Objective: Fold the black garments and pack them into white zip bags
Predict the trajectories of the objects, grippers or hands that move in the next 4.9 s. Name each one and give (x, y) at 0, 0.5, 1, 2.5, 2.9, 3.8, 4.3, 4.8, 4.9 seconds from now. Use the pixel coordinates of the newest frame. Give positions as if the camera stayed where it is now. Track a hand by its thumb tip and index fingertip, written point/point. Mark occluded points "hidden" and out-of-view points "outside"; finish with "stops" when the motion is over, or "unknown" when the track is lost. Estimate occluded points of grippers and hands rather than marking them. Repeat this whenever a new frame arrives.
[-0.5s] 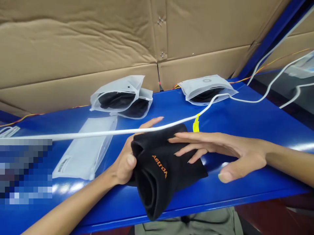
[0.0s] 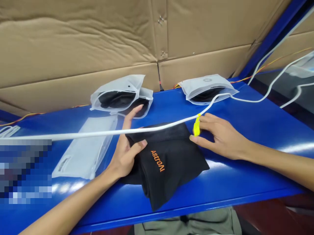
black garment with orange logo: (167, 163) (170, 156) (171, 160) (179, 155) (177, 151) (176, 146) (180, 144) (176, 143) (176, 143)
left hand: (147, 138)/(143, 108) (144, 138)/(144, 110) (139, 144)/(154, 118) (162, 165)/(185, 149) (175, 181)/(189, 150) (171, 164)/(187, 155) (172, 166)/(172, 166) (168, 156)/(182, 145) (168, 157)/(183, 142)
right hand: (187, 140)/(198, 140) (190, 142)/(196, 130) (188, 144)/(182, 115) (193, 126)/(192, 118) (193, 136)/(200, 134) (194, 142)/(178, 133) (199, 143)/(185, 127) (200, 149)/(172, 150) (201, 147)/(173, 149)

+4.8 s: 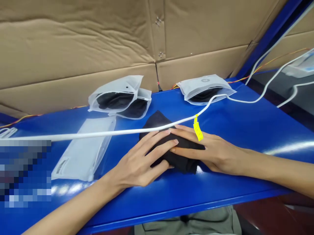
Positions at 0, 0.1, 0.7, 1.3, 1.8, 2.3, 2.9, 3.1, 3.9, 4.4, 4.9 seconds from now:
black garment with orange logo: (174, 144) (175, 144) (172, 140) (172, 142) (169, 145) (178, 189) (177, 192) (177, 192) (168, 177) (169, 165) (169, 163)
white zip bag with barcode label: (84, 149) (84, 149) (84, 149) (84, 149) (92, 148) (127, 147) (148, 129) (155, 132) (163, 127) (157, 121) (165, 123)
left hand: (166, 157)/(180, 146) (167, 158)/(181, 143) (168, 155)/(184, 154) (135, 129)/(126, 126) (125, 137)/(121, 141) (140, 152)/(154, 146) (144, 149)/(167, 143) (144, 147)/(164, 143) (159, 154)/(178, 136) (163, 160)/(176, 132) (153, 152)/(164, 136)
right hand: (199, 149)/(170, 151) (200, 148)/(171, 150) (189, 148)/(176, 143) (197, 137)/(183, 136) (193, 142)/(178, 142) (194, 171)/(187, 173) (193, 174)/(185, 181) (191, 180)/(183, 186) (191, 166)/(180, 164) (192, 143)/(177, 137) (194, 142)/(176, 143)

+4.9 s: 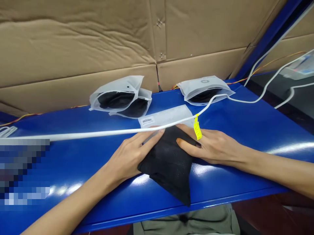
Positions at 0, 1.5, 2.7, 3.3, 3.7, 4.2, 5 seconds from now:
black garment with orange logo: (169, 162) (184, 155) (183, 154) (176, 150) (171, 150) (161, 151) (157, 145)
white zip bag with barcode label: (166, 121) (166, 130) (175, 136) (173, 136) (170, 133) (159, 135) (153, 135)
left hand: (153, 151)/(164, 135) (161, 160)/(176, 152) (168, 168)/(187, 163) (167, 166)/(191, 157) (163, 156)/(186, 142) (164, 163)/(184, 153) (160, 153)/(165, 128)
right hand: (194, 141)/(175, 142) (198, 133)/(184, 132) (194, 140)/(183, 139) (188, 147)/(181, 149) (184, 150)/(180, 146) (183, 156)/(167, 145) (186, 155)/(175, 153)

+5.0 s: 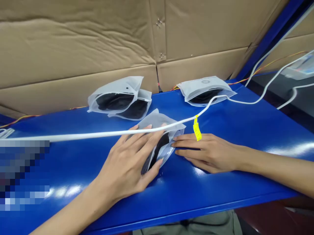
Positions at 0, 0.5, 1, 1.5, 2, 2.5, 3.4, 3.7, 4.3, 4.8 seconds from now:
black garment with orange logo: (157, 149) (155, 147) (146, 146) (78, 173) (68, 157) (74, 146) stops
white zip bag with barcode label: (153, 138) (150, 139) (131, 140) (86, 154) (74, 143) (78, 136) stops
white Rockbros zip bag: (206, 89) (206, 89) (206, 89) (206, 89) (206, 89) (205, 90) (205, 94) (203, 95) (196, 115) (180, 152)
black garment with white logo: (206, 97) (206, 97) (206, 97) (206, 97) (206, 97) (206, 97) (201, 107) (201, 104) (194, 126) (182, 163)
left hand: (160, 157)/(165, 131) (153, 158)/(166, 131) (143, 152)/(149, 138) (122, 145)/(130, 135) (120, 126)/(116, 122) (137, 135)/(131, 123) (156, 151)/(160, 131) (156, 152)/(159, 132) (156, 152)/(159, 133) (150, 145)/(160, 122)
right hand: (188, 158)/(176, 156) (188, 158)/(176, 157) (188, 154)/(177, 153) (188, 154)/(177, 153) (188, 154)/(176, 153) (199, 116)/(191, 102) (205, 106)/(202, 108) (206, 105)/(204, 90) (206, 122)/(195, 111) (197, 157)/(179, 146)

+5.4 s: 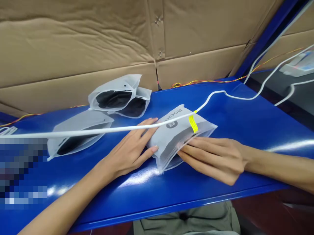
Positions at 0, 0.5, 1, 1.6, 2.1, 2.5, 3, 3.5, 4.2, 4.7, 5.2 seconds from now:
white Rockbros zip bag: (181, 134) (179, 132) (172, 135) (168, 135) (172, 126) (192, 116) (178, 107) (178, 103) (174, 102) stops
black garment with white logo: (181, 142) (178, 143) (182, 161) (191, 185) (193, 169) (195, 160) (188, 178) (178, 158) (177, 153) (188, 142) (179, 141)
left hand: (158, 147)/(162, 124) (152, 148)/(167, 122) (146, 138)/(163, 128) (144, 135)/(162, 130) (145, 139)/(160, 130) (156, 146)/(170, 135) (163, 147)/(169, 128) (162, 143)/(166, 124) (154, 130)/(154, 115) (159, 150)/(157, 151) (156, 143)/(157, 148)
right hand: (191, 162)/(179, 158) (191, 144)/(175, 139) (196, 164)/(182, 161) (200, 181)/(193, 190) (204, 169)/(197, 172) (201, 176)/(200, 170) (194, 198)/(193, 192) (191, 168)/(179, 154) (185, 159)/(176, 135) (192, 115)/(191, 113) (196, 123)/(193, 121)

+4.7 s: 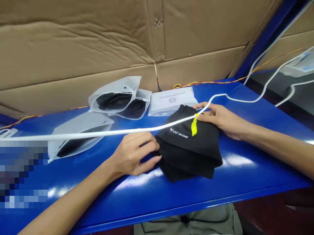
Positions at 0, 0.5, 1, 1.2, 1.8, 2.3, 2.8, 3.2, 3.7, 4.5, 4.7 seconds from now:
black garment with white logo: (189, 145) (180, 147) (177, 143) (178, 141) (181, 134) (176, 136) (170, 139) (170, 139) (169, 137) (166, 137) (167, 139)
left hand: (159, 152)/(157, 153) (156, 145)/(157, 150) (162, 155)/(163, 147) (164, 155)/(164, 146) (155, 154)/(166, 148) (144, 143)/(135, 145) (135, 138)/(137, 135) (138, 134)/(136, 135) (138, 128)/(138, 124) (134, 121)/(125, 127) (127, 137)/(113, 140)
right hand: (193, 116)/(191, 114) (196, 125)/(193, 123) (190, 155)/(184, 152) (194, 143)/(188, 144) (207, 118)/(209, 118) (215, 93)/(207, 104) (198, 105)/(195, 108) (194, 117)/(194, 103) (197, 119)/(196, 100) (200, 117)/(203, 113) (214, 126)/(215, 127)

